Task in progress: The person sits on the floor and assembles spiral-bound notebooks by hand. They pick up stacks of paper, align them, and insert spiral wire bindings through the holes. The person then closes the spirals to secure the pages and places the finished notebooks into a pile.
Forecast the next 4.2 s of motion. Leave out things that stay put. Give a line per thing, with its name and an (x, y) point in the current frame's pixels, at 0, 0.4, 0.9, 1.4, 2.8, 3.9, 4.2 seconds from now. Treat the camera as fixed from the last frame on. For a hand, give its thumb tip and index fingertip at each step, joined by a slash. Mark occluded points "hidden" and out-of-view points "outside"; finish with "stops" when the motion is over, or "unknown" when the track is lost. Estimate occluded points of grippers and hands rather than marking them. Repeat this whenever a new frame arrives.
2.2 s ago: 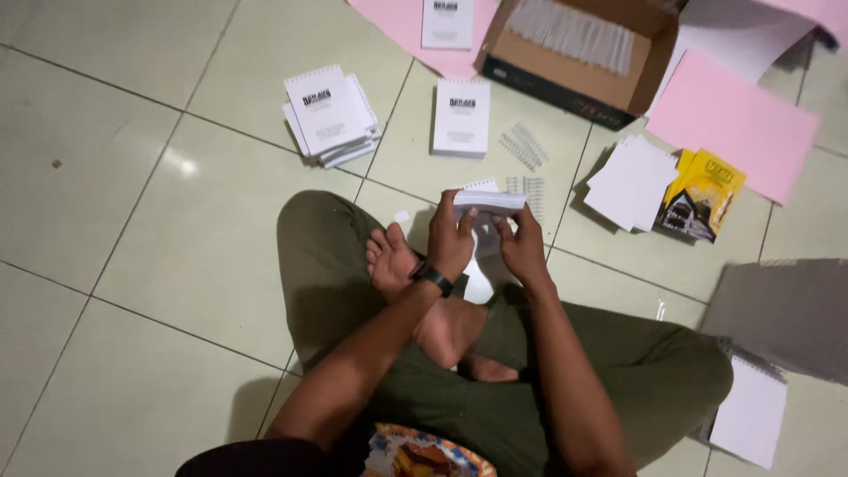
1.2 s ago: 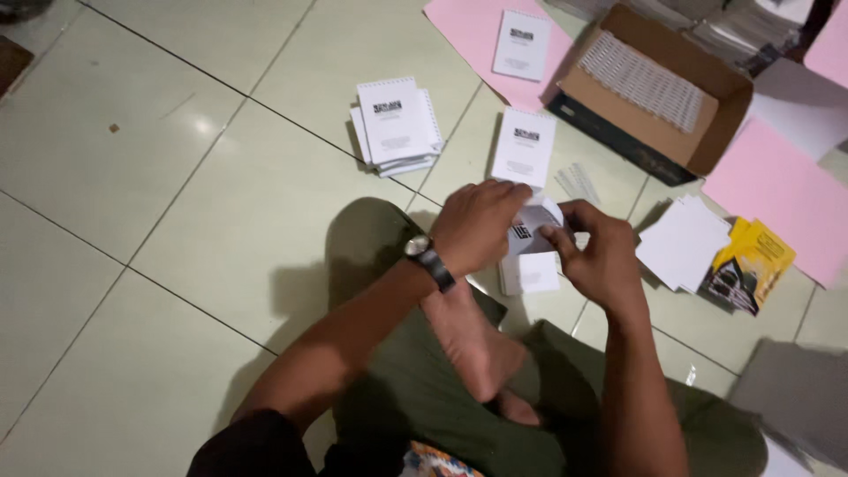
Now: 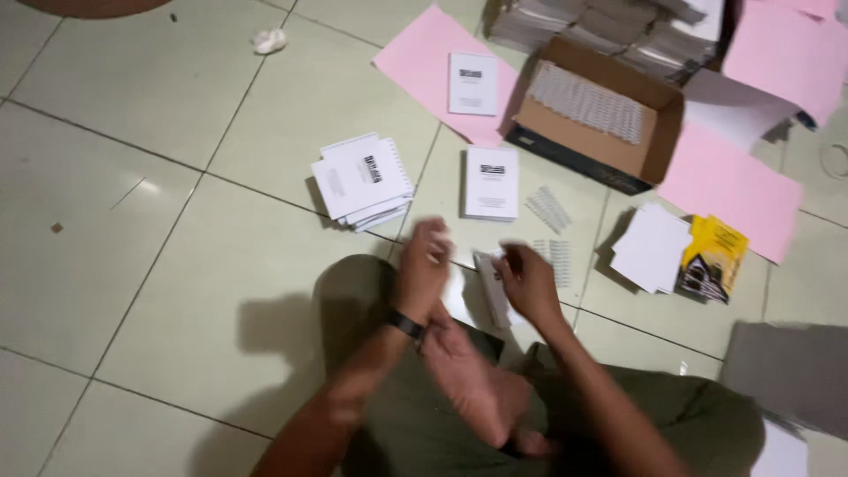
white punched notepad stack with printed cover: (494, 288) (503, 274) (500, 268) (504, 277) (475, 230) (354, 167) (355, 166)
left hand: (442, 240)/(442, 222) (506, 299)/(477, 290) (513, 307)/(482, 294) (511, 314)/(470, 289) (468, 240)/(454, 231) (344, 175)/(311, 148) (468, 199)/(444, 173)
right hand: (498, 263)/(501, 249) (533, 311)/(544, 286) (529, 295)/(536, 285) (536, 306)/(541, 291) (504, 261)/(508, 238) (424, 174)/(441, 159) (506, 186)/(527, 186)

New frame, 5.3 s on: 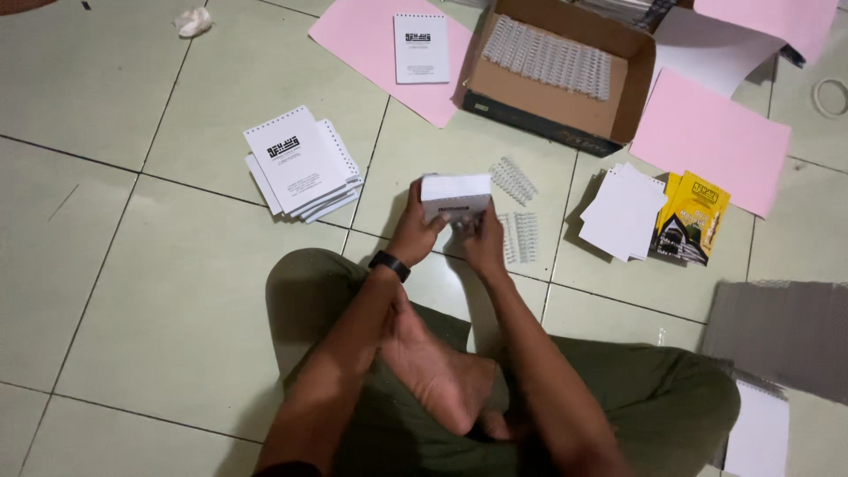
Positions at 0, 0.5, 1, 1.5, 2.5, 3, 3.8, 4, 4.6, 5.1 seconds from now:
thick white punched paper stack with printed cover: (456, 197) (454, 204) (454, 206) (453, 203) (450, 202) (452, 199) (448, 204) (456, 203) (453, 214) (451, 223)
left hand: (448, 216)/(432, 179) (444, 221)/(433, 193) (445, 224)/(436, 201) (444, 222)/(435, 200) (444, 221)/(434, 202) (443, 221)/(434, 200) (443, 224)/(434, 200) (444, 223)/(434, 197) (453, 224)/(434, 199) (463, 277)/(456, 227)
right hand: (468, 223)/(474, 198) (461, 227)/(468, 209) (484, 189)/(485, 166) (473, 179)/(470, 183) (454, 178)/(456, 180) (464, 195)/(459, 160) (455, 217)/(453, 179) (454, 219)/(486, 158) (466, 214)/(483, 191) (463, 238)/(469, 240)

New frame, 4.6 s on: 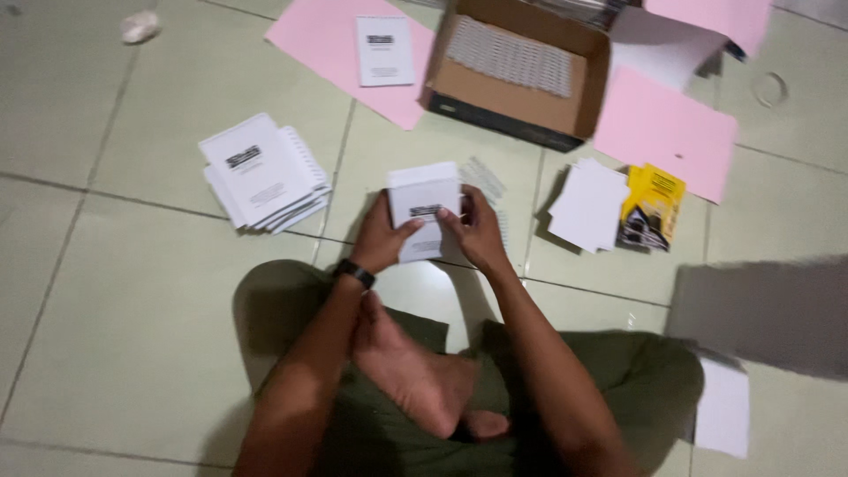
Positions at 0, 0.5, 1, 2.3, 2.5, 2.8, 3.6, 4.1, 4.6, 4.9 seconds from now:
thick white punched paper stack with printed cover: (425, 211) (423, 218) (428, 215) (434, 227) stops
left hand: (426, 221)/(405, 196) (438, 273)/(429, 223) (429, 252)/(429, 237) (440, 240)/(425, 222) stops
right hand: (438, 210)/(454, 186) (437, 233)/(444, 236) (493, 228)/(462, 242) (485, 241)/(456, 245) (486, 240)/(455, 247) (484, 240)/(456, 248) (481, 242)/(460, 250) (460, 256)/(466, 245) (453, 259)/(462, 248) (458, 244)/(456, 250)

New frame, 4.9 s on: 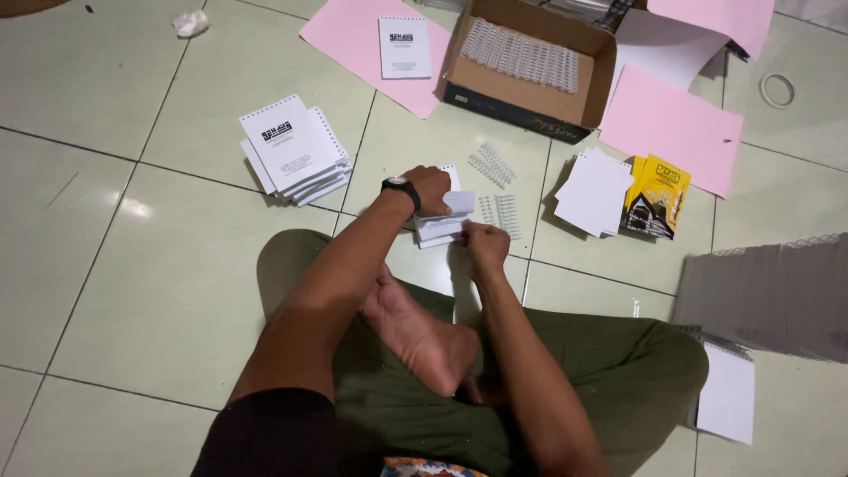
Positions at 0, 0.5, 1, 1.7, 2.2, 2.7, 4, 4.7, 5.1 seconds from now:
thick white punched paper stack with printed cover: (443, 205) (438, 200) (438, 202) (572, 254) (557, 274) (541, 272) stops
white punched notepad stack with printed cover: hidden hidden hidden (440, 204) (440, 204) (435, 202) (444, 189) stops
left hand: (449, 213)/(441, 200) (451, 227)/(442, 211) (442, 269)/(440, 245) (445, 259)/(440, 250) (432, 228)/(430, 226) (417, 220)/(409, 215) (428, 195)/(418, 180) stops
right hand: (467, 222)/(465, 228) (488, 184)/(461, 210) (456, 204)/(465, 215) (574, 249)/(579, 232) (560, 255)/(578, 235) (456, 214)/(460, 211) (457, 204)/(464, 184) (450, 186)/(457, 157) (456, 183)/(454, 163)

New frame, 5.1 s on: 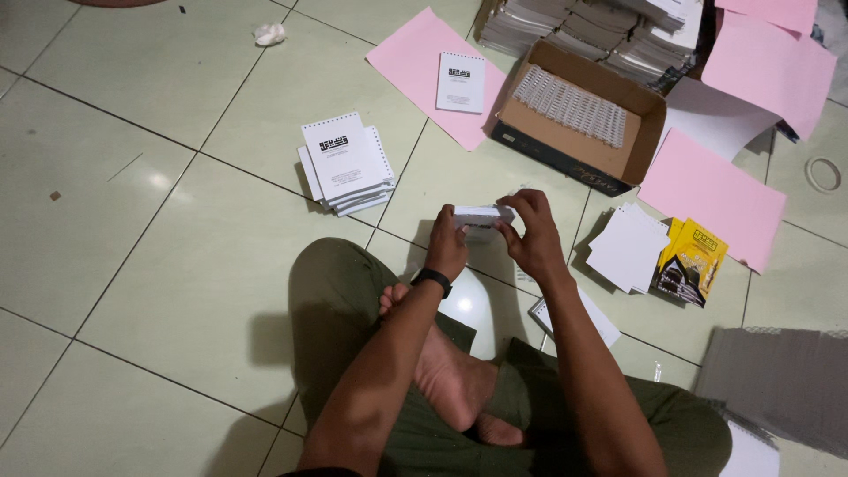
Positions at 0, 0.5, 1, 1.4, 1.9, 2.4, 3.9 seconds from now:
white punched notepad stack with printed cover: (482, 219) (481, 217) (481, 218) (482, 220) (487, 219) (348, 151) (344, 155)
left hand: (464, 225)/(457, 212) (466, 226)/(458, 212) (464, 226)/(457, 214) (465, 226)/(458, 213) (472, 224)/(463, 213) (327, 150)/(312, 150) (554, 319)/(538, 299)
right hand: (497, 219)/(498, 200) (493, 221)/(495, 200) (498, 220)/(506, 207) (495, 223)/(500, 211) (510, 207)/(521, 198) (388, 143)/(399, 145) (604, 323)/(622, 331)

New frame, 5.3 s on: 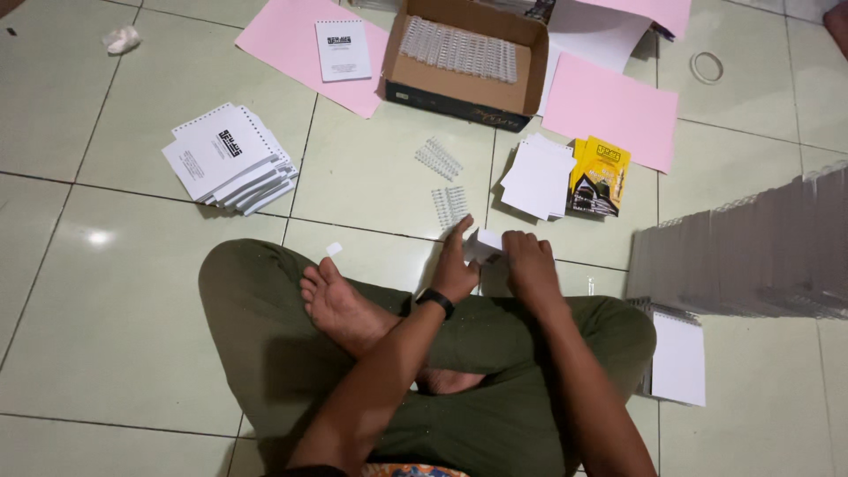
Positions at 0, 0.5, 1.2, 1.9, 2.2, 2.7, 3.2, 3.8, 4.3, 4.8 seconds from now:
thick white punched paper stack with printed cover: (493, 249) (513, 253) (501, 253) (485, 245) (430, 199) (356, 156) (352, 173) (350, 166) (355, 177) (355, 176)
left hand: (473, 263)/(469, 218) (486, 255)/(486, 234) (484, 260)/(484, 240) (484, 258)/(451, 201) (425, 211)/(410, 188) (354, 176)/(348, 160) (374, 202)/(358, 167) (365, 206)/(363, 199) (372, 192)/(362, 188) (372, 189)/(365, 178)
right hand: (522, 269)/(507, 246) (528, 255)/(585, 235) (509, 296)/(517, 230) (512, 262)/(518, 240) (443, 217)/(455, 197) (378, 176)/(388, 166) (376, 190)/(391, 188) (398, 162)/(382, 189) (421, 197)/(391, 205) (417, 200)/(392, 206)

